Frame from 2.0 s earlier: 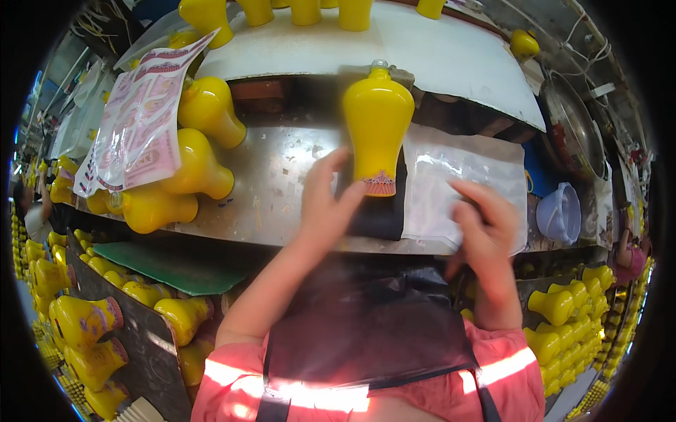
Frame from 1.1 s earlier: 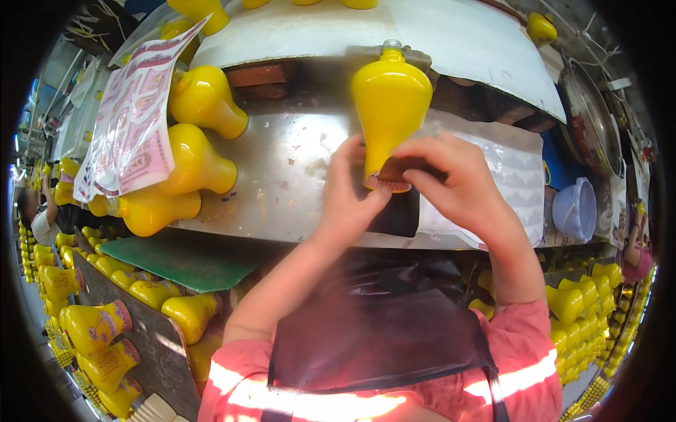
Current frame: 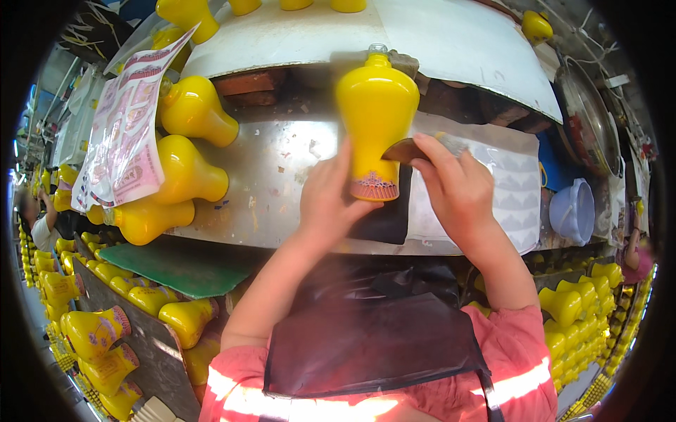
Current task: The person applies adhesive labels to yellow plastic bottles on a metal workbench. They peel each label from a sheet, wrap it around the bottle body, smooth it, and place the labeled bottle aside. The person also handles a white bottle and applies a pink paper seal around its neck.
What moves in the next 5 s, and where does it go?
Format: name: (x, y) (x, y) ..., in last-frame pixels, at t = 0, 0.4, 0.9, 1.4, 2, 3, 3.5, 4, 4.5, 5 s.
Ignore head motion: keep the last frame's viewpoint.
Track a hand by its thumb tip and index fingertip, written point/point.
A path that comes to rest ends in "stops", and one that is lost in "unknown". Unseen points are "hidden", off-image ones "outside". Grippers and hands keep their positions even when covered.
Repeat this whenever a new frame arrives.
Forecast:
brown scraper card: (405, 152) (390, 186) (417, 198) (407, 204) (396, 211) (404, 207) (365, 175) (398, 158) (415, 147) (372, 223)
left hand: (377, 205)/(350, 136) (373, 203)/(347, 137) (370, 195)/(351, 138) (374, 198)/(358, 142) (378, 191)/(352, 125) (370, 189)/(338, 124) (369, 191)/(336, 130) (367, 184)/(333, 127) (368, 186)/(337, 128) (359, 186)/(351, 142)
right hand: (424, 170)/(420, 145) (403, 187)/(402, 167) (412, 204)/(410, 196) (390, 215)/(365, 209) (399, 205)/(404, 188) (409, 193)/(402, 171) (377, 171)/(363, 151) (409, 158)/(412, 126) (413, 152)/(422, 132) (392, 228)/(387, 229)

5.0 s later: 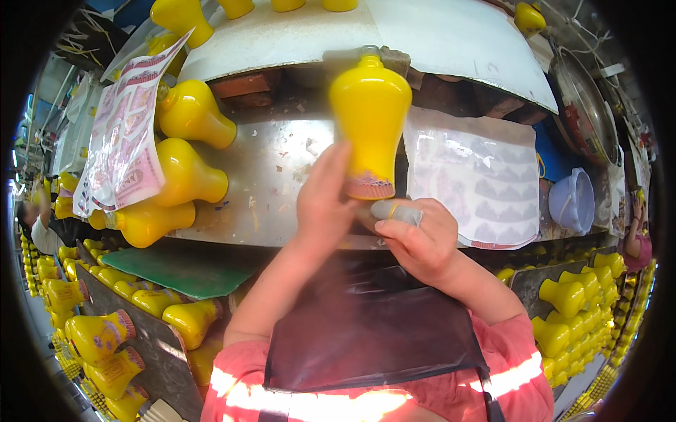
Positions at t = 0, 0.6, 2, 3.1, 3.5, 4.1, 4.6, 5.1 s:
brown scraper card: (370, 217) (392, 160) (416, 142) hidden hidden (508, 234) (521, 245) (484, 261)
translucent white cover sheet: (472, 177) (472, 177) (472, 177) (472, 180) (472, 178) (493, 166) (510, 182) (492, 181)
left hand: (357, 182)/(346, 139) (362, 189)/(357, 146) (357, 142)/(324, 102) (356, 169)/(327, 133) (363, 180)/(338, 145) (364, 179)/(344, 148) (360, 180)/(341, 148) (479, 122)/(441, 97)
right hand: (390, 222)/(384, 223) (399, 171)/(401, 148) (432, 149)/(434, 134) (410, 225)/(414, 219) (411, 227)/(413, 227) (532, 205)/(534, 204) (541, 217)/(541, 215) (471, 220)/(465, 219)

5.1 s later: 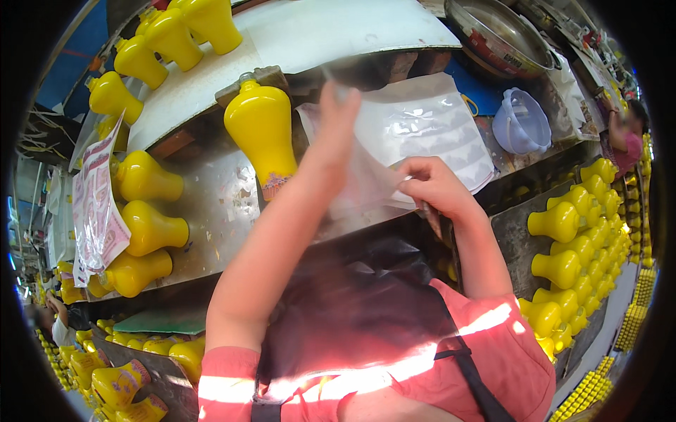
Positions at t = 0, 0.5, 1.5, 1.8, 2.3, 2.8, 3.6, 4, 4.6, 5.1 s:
brown scraper card: (432, 218) (377, 136) hidden hidden (420, 159) (489, 121) (610, 110) (552, 72) (362, 66) (443, 51)
translucent white cover sheet: (407, 139) (402, 144) (440, 124) (441, 121) (438, 118) (473, 110) (576, 51) (563, 47) (297, 22) (399, 28)
left hand: (357, 91)/(330, 87) (351, 117)/(329, 117) (406, 190)/(396, 185) (398, 204)/(387, 198) (370, 207)/(375, 190) (336, 203)/(339, 187) (317, 205)/(320, 188) (321, 204)/(324, 189) (314, 207)/(319, 193) (309, 203)/(315, 191)
right hand: (401, 185)/(397, 185) (385, 142)/(381, 133) (484, 145)/(486, 136) (414, 137)/(429, 127) (404, 133)/(420, 135) (490, 86)/(486, 83) unknown

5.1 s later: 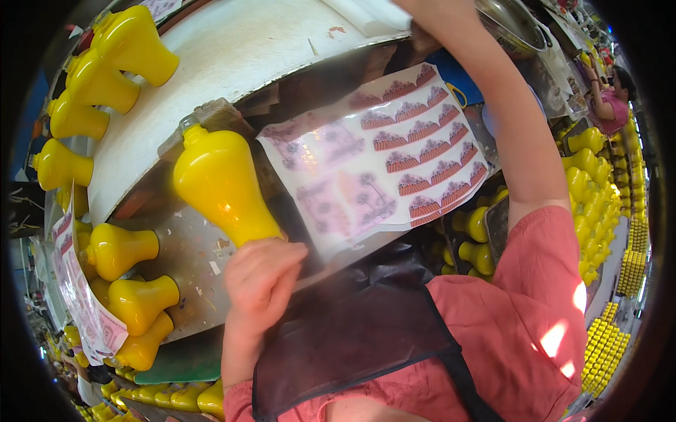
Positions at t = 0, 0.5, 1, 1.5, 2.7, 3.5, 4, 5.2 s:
brown scraper card: (425, 38) (520, 55) (577, 79) (611, 101) (192, 270) (125, 271) (96, 295) hidden
translucent white cover sheet: (370, 15) (474, 11) (541, 26) (582, 44) hidden hidden hidden hidden
pink decal sheet with dark stripes: (84, 295) (84, 295) (84, 295) (84, 295) (84, 295) (88, 300) (81, 302) (154, 91)
left hand: (296, 259)/(301, 251) (292, 256)/(298, 247) (290, 253)/(295, 246) (290, 249)/(295, 243) (133, 364)/(121, 361) (102, 363)/(101, 347) (101, 362)/(95, 344) (45, 256)/(44, 206)

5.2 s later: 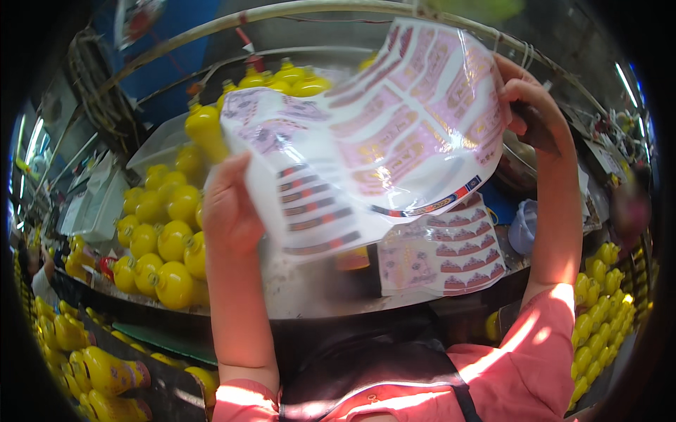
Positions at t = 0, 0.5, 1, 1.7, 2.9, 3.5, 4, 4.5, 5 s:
yellow vase-shaped bottle: (353, 253) (353, 253) (353, 253) (353, 253) (344, 223) (340, 221) (344, 219) (339, 208) (339, 208)
brown scraper card: (534, 127) (499, 160) (480, 172) hidden (396, 272) (473, 207) (479, 210) (447, 268) (405, 279)
pink decal sheet with dark stripes: (370, 142) (413, 129) (403, 147) (409, 145) stops
clear label with gold lettering: hidden hidden hidden hidden hidden (474, 163) (476, 165) (400, 204) (364, 261)
left hand: (241, 153)/(265, 135) (361, 115)/(362, 107) (345, 144)/(349, 130) (353, 134)/(345, 122) (344, 231)/(311, 205) (339, 236)/(322, 212) (337, 234)/(312, 206) (395, 218)/(398, 203) (350, 253)/(347, 233)
right hand: (501, 89)/(462, 61) (490, 138)/(480, 120) (479, 153)/(474, 139) (479, 156)/(480, 144) (379, 236)/(377, 222) (471, 179)/(468, 166) (478, 175)/(475, 165) (431, 210)/(400, 208) (386, 250)/(384, 248)

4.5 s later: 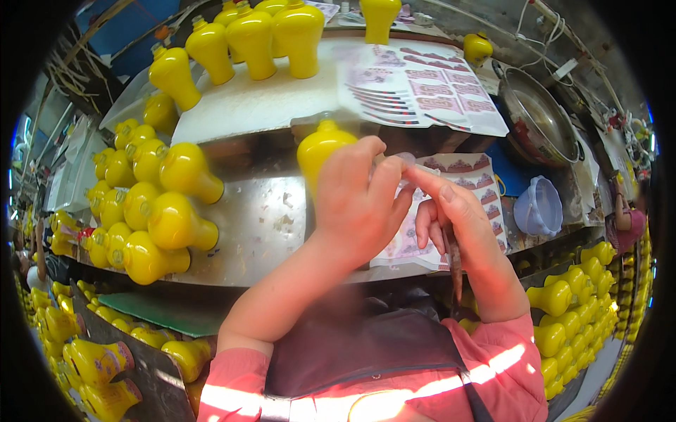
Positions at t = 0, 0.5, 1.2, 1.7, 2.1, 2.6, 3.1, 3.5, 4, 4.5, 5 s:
yellow vase-shaped bottle: (320, 160) (320, 160) (332, 176) (331, 172) (330, 170) (328, 169) (329, 170) (327, 168) (326, 168) (328, 170) (332, 176)
brown scraper card: (454, 258) (400, 266) (397, 203) (385, 171) (379, 170) (383, 183) (370, 197) (367, 206) (367, 205) (372, 212) (379, 243)
clear label with gold lettering: (402, 167) (350, 238) (334, 192) (337, 175) (338, 175) (333, 172) (338, 175) (333, 172) (331, 171) (332, 172) (337, 174)
left hand: (394, 182)/(400, 165) (334, 223)/(331, 198) (332, 179)/(303, 154) (349, 200)/(301, 161) (346, 198)/(300, 163) (339, 195)/(294, 156) (346, 202)/(326, 148) (341, 196)/(321, 144) (340, 195)/(317, 140) (340, 201)/(305, 145) (320, 204)/(300, 165)
right hand: (445, 183)/(401, 170) (380, 226)/(377, 223) (354, 169)/(355, 169) (355, 129)/(356, 125) (360, 127)/(340, 122) (354, 138)/(346, 117) (341, 153)/(348, 135) (347, 170)/(337, 143) (343, 175)/(336, 142) (348, 181)/(348, 132) (356, 204)/(372, 151)

